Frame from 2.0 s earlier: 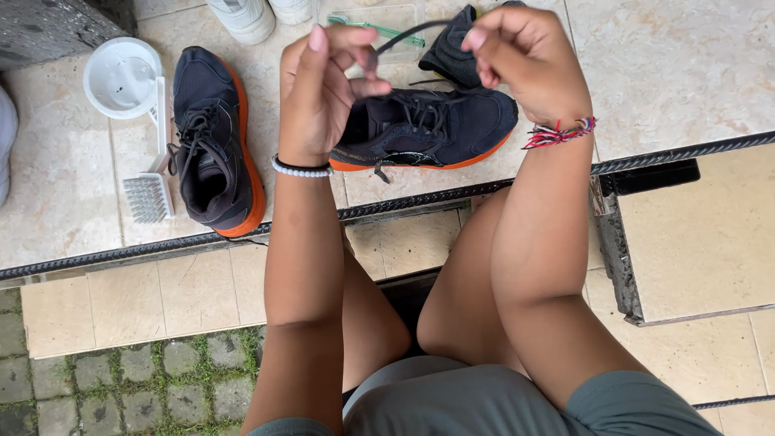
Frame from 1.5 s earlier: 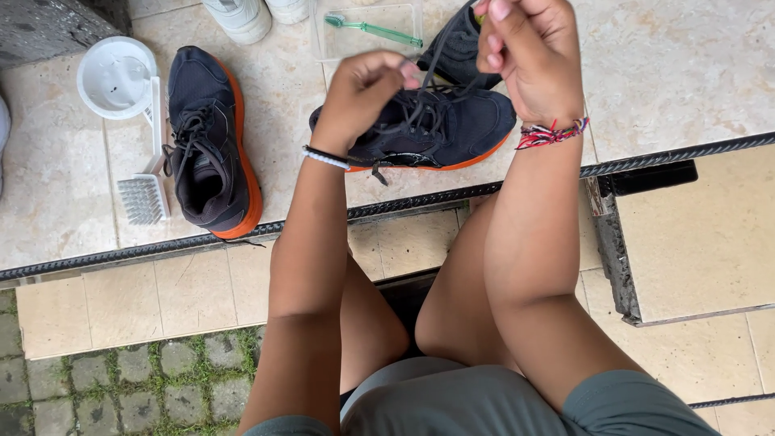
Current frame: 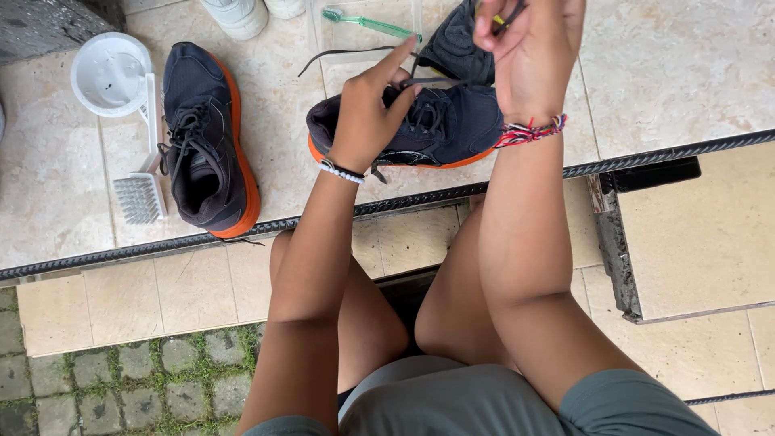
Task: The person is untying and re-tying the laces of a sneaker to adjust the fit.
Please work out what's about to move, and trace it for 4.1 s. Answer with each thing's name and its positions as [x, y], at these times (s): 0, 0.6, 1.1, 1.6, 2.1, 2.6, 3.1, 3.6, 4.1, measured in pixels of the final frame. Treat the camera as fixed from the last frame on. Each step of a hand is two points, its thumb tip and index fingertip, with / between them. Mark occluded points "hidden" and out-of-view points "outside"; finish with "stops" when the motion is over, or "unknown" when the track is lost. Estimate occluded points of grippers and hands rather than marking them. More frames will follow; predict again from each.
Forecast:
dark shoelace: [430, 80] [421, 66] [412, 54] [427, 75] [423, 83] [421, 77] [427, 92] [399, 55] [419, 58]
left hand: [417, 87]/[413, 38] [389, 67]/[389, 36] [405, 63]/[385, 25] [375, 61]/[378, 65] [298, 18]/[292, 8] [368, 128]/[322, 99] [434, 70]/[440, 90] [430, 82]/[413, 56] [422, 105]/[404, 125]
right hand: outside [444, 33]/[453, 10] [411, 83]/[427, 101] outside outside outside [420, 19]/[401, 10] [410, 31]/[368, 28] [434, 32]/[383, 15]

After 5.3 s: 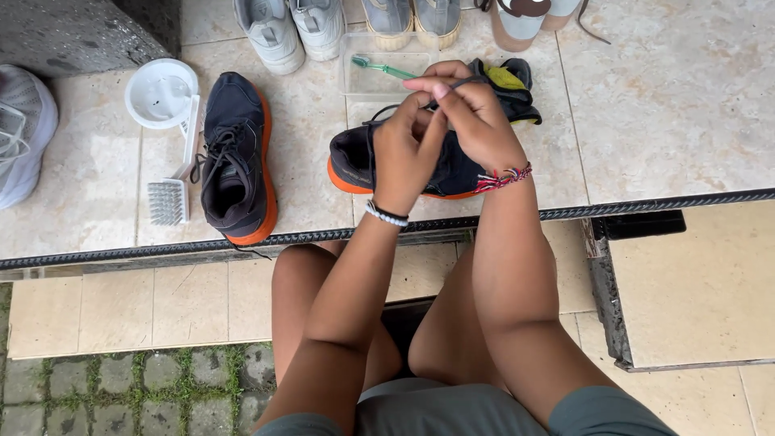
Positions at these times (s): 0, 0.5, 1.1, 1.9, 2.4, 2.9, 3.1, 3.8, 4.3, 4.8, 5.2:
navy sneaker with orange sole: [436, 167] [436, 167] [415, 162] [432, 151] [438, 151] [436, 150] [437, 142] [432, 147] [428, 152] stops
dark shoelace: [430, 102] [421, 119] [411, 121] [414, 117] [417, 117] [422, 119] [427, 120] [426, 126] [430, 126] [415, 120] [414, 111]
left hand: [444, 111]/[441, 99] [381, 115]/[368, 76] [400, 164]/[405, 154] [428, 161]/[422, 150] [424, 154]/[420, 150] [424, 150]/[427, 142] [423, 151]/[422, 145] [420, 153]/[416, 150] [425, 156]/[405, 157] [420, 153]/[404, 156] [418, 155]/[412, 149]
right hand: [438, 84]/[408, 83] [484, 52]/[445, 52] [420, 141]/[415, 138] [428, 142]/[424, 139] [424, 139]/[425, 141] [439, 134]/[431, 135] [433, 144]/[451, 140] [424, 150]/[451, 165] [470, 99]/[462, 120] [418, 141]/[425, 162] [421, 138]/[429, 122]

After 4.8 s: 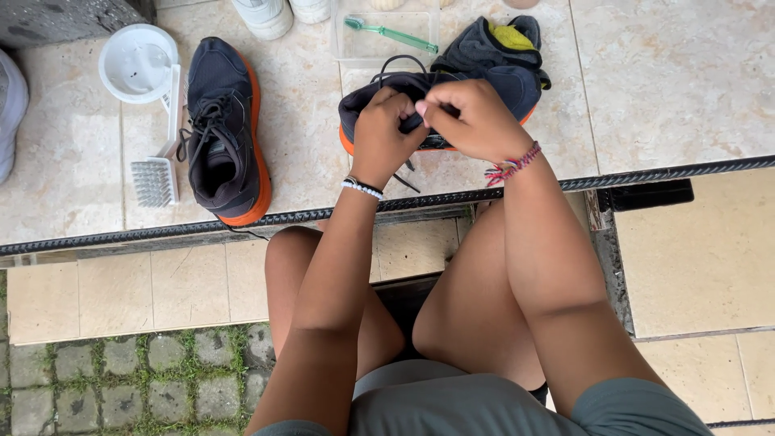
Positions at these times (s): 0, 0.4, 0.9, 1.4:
dark shoelace: [418, 82] [415, 73] [426, 91] [456, 99]
right hand: [421, 106]/[428, 129] [424, 103]/[432, 85] [434, 80]/[423, 95] [494, 116]/[471, 100]

